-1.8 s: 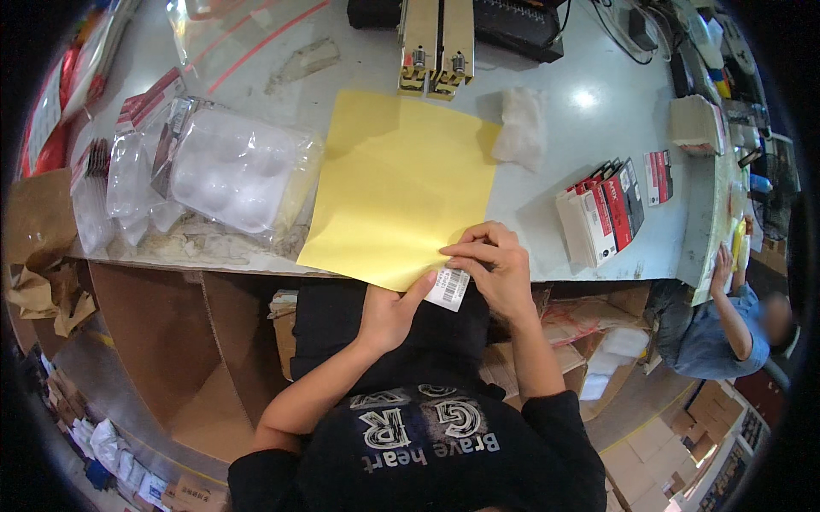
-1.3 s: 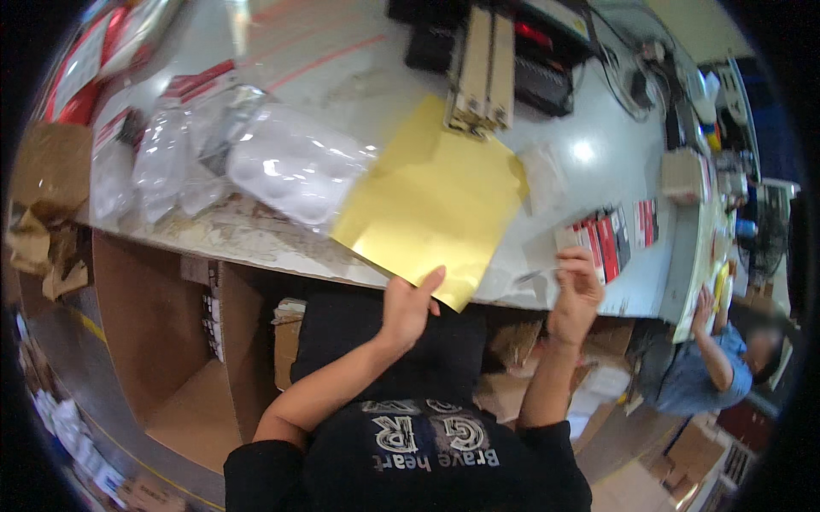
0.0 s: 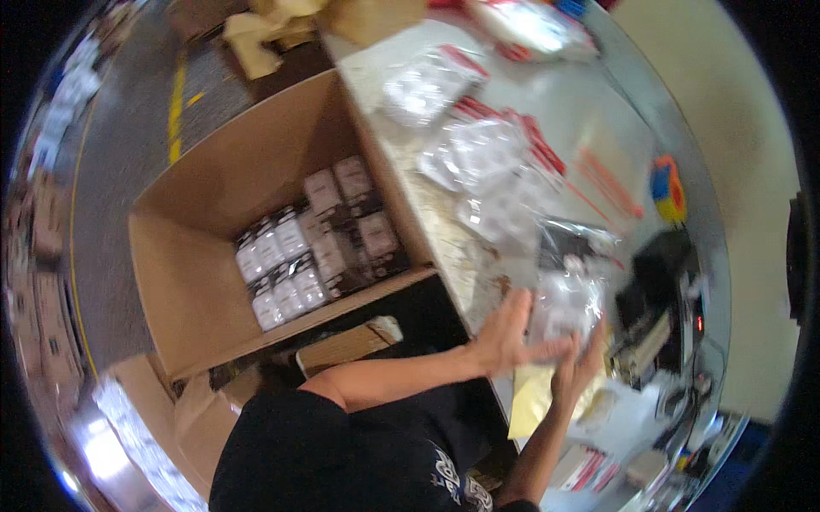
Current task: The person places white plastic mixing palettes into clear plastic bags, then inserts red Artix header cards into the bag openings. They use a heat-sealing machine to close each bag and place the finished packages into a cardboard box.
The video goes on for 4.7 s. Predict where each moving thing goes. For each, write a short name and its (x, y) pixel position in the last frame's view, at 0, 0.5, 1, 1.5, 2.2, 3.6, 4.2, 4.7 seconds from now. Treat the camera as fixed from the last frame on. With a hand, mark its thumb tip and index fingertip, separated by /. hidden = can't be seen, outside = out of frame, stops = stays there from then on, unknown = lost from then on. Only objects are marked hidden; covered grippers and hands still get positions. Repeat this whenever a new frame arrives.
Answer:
clear bulk bag of palettes: (568, 288) (268, 200) (260, 241) (295, 214) hidden hidden hidden hidden
small bunch of red-carded palettes: (493, 173) (493, 173) (493, 173) (493, 173) (493, 173) (547, 233) (484, 130) (432, 85)
left hand: (563, 347)/(535, 304) (282, 215)/(248, 206) (275, 255)/(278, 250) (299, 233)/(305, 223) (322, 188)/(317, 175) (514, 250)/(507, 187) (483, 181)/(469, 129) (424, 80)/(420, 86)
right hand: (575, 335)/(594, 310) (461, 296)/(473, 267) (446, 336)/(475, 303) (446, 341)/(474, 308) (429, 308)/(449, 274) (504, 262)/(538, 239) (459, 207)/(493, 168) (439, 72)/(418, 92)

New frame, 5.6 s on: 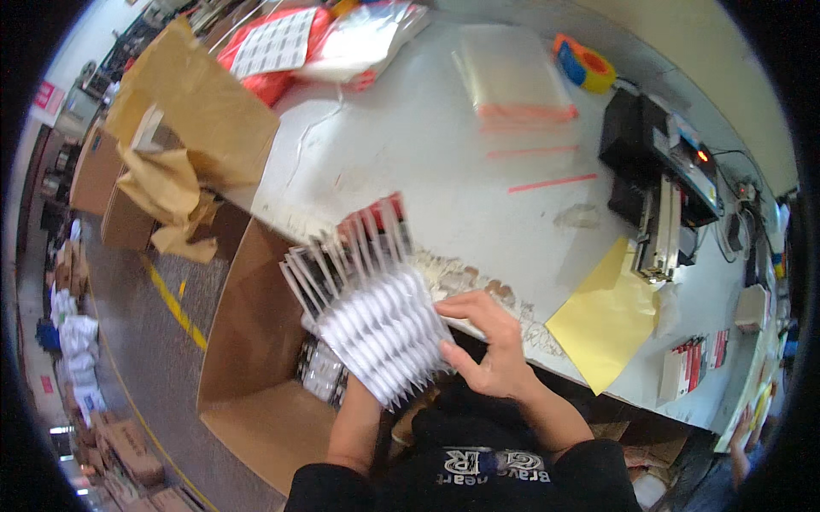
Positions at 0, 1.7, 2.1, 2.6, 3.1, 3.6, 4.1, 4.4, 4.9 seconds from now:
stack of red-carded palettes: (372, 314) (416, 328) (418, 328) (385, 279) hidden hidden hidden hidden hidden
left hand: (352, 360)/(386, 286) (376, 380)/(408, 311) (391, 379)/(411, 307) (360, 328)/(371, 273) (499, 227)/(494, 218) (606, 326)/(616, 299) (564, 501)/(569, 500) (559, 507)/(565, 505) (563, 501)/(568, 499)
right hand: (445, 349)/(442, 307) (453, 378)/(440, 365) (442, 392)/(438, 367) (437, 362)/(461, 301) (592, 418)/(602, 413) (480, 493)/(473, 498) (524, 421)/(529, 423) (515, 423)/(523, 423) (517, 437)/(530, 440)

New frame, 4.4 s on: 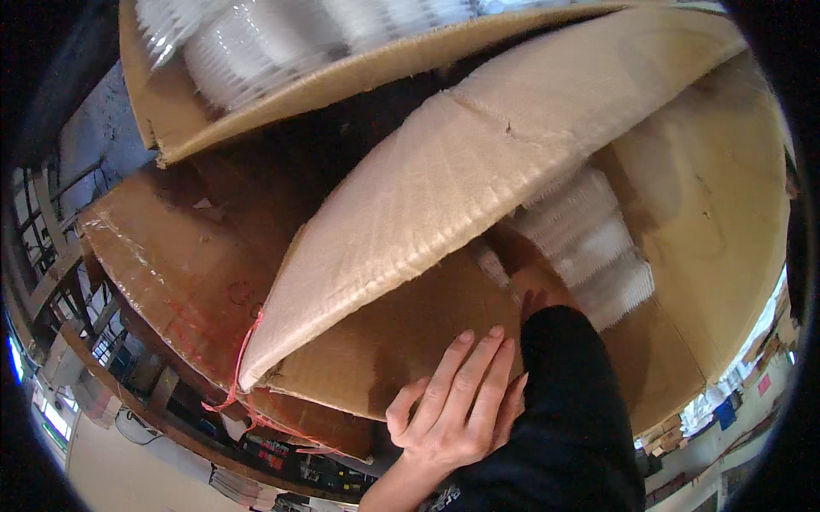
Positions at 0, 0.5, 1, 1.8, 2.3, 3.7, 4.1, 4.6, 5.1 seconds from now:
stack of bagged white palettes: (481, 188) (481, 183) (481, 178) (460, 189) (489, 191) (502, 178) (501, 169) (492, 174) (599, 212)
left hand: (513, 371)/(502, 342) (489, 373)/(479, 349) (487, 373)/(480, 348) (489, 376)/(481, 353) (488, 373)/(482, 351) (474, 373)/(466, 354) (475, 371)/(470, 350) (484, 364)/(476, 347) (519, 366)/(483, 321)
right hand: (459, 217)/(449, 200) (471, 203)/(457, 182) (481, 225)/(473, 198) (471, 201)/(488, 182) (486, 209)/(500, 189) (502, 199)/(512, 157) (499, 203)/(509, 164) (494, 211)/(509, 161) (576, 245)/(569, 191)

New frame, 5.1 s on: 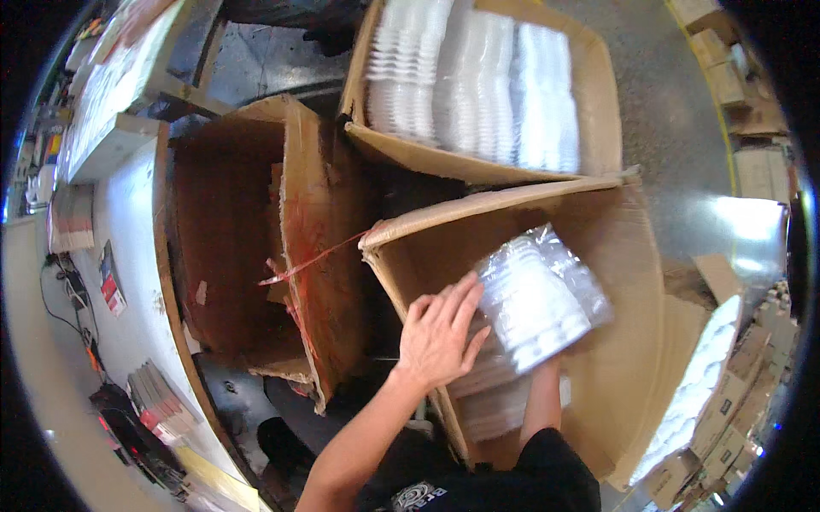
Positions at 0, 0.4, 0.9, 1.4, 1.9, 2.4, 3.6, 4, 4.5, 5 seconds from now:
stack of bagged white palettes: (538, 297) outside outside outside outside outside outside stops
stack of bagged white palettes: hidden hidden hidden hidden hidden outside (116, 381) stops
left hand: (484, 330)/(476, 287) outside/(321, 499) outside outside/(264, 495) outside/(269, 493) outside/(260, 506) (226, 507)/(220, 503) (229, 507)/(222, 503) (222, 500)/(224, 501) (222, 497)/(223, 498)
right hand: (518, 317)/(521, 289) (418, 467)/(383, 382) outside/(241, 504) outside/(205, 500) outside/(208, 486) outside (173, 416)/(150, 408) (165, 409)/(157, 410) (153, 428)/(146, 417) (112, 388)/(107, 370)

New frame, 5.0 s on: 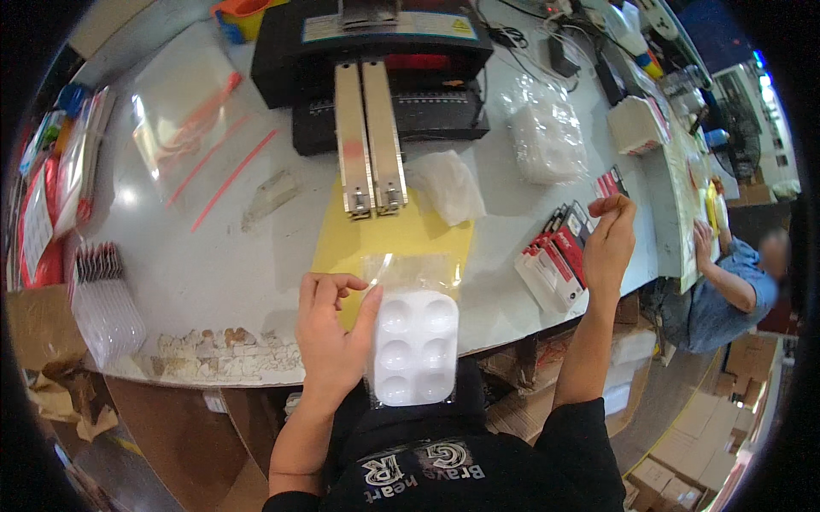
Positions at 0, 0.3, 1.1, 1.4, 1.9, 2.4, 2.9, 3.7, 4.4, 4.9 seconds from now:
red Artix header card: hidden (571, 243) (417, 284) (416, 283) (387, 279) (339, 202) (253, 227) stops
bagged white palette: (415, 346) (415, 346) (411, 368) (403, 369) (394, 377) (377, 296) (267, 306) (259, 300) stops
red Artix header card: hidden hidden hidden hidden hidden hidden (564, 244) (378, 238) (427, 283) (380, 268)
bagged white palette: hidden hidden hidden hidden hidden hidden (412, 349) (407, 341) (413, 366) (385, 354)
left hand: (373, 297)/(357, 291) (370, 294)/(358, 294) (388, 321)/(391, 315) (362, 319)/(365, 314) (333, 314)/(351, 319) (323, 234)/(334, 255) (233, 263)/(223, 263) (365, 301)/(353, 294) (380, 313)/(385, 316) (330, 301)/(341, 299)
right hand: (601, 202)/(605, 194) (546, 271)/(589, 220) (422, 306)/(440, 281) (432, 275)/(447, 248) (447, 308)/(446, 318) (419, 222)/(417, 238) (564, 261)/(594, 219) (462, 274)/(469, 195) (426, 309)/(440, 268) (444, 300)/(437, 303)

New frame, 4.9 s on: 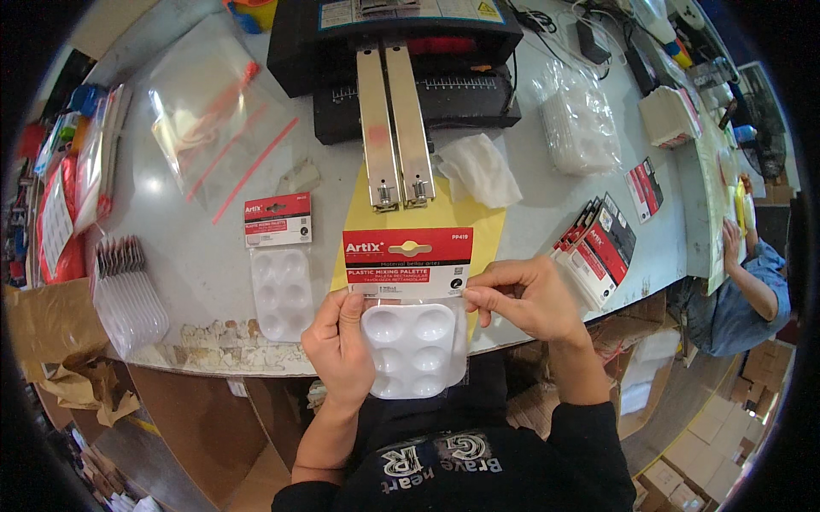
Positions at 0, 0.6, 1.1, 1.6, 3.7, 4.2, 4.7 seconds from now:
red Artix header card: (406, 264) (393, 239) (365, 194) (237, 232) (237, 232) hidden hidden
bagged white palette: (410, 348) (412, 331) (409, 291) (282, 301) (282, 301) hidden hidden
red Artix header card: hidden hidden hidden (604, 245) (370, 196) (235, 239) (235, 239)
bagged white palette: hidden hidden hidden (428, 326) (405, 287) (249, 315) (249, 315)
left hand: (354, 295)/(366, 293) (352, 256)/(366, 275) (346, 221)/(356, 244) (239, 252)/(230, 257) (348, 217)/(360, 238) (302, 278)/(276, 268) (391, 308)/(397, 301)
right hand: (472, 296)/(465, 298) (454, 255)/(452, 262) (453, 217)/(448, 225) (592, 255)/(630, 205) (444, 210)/(440, 219) (588, 264)/(625, 221) (575, 265)/(591, 225)

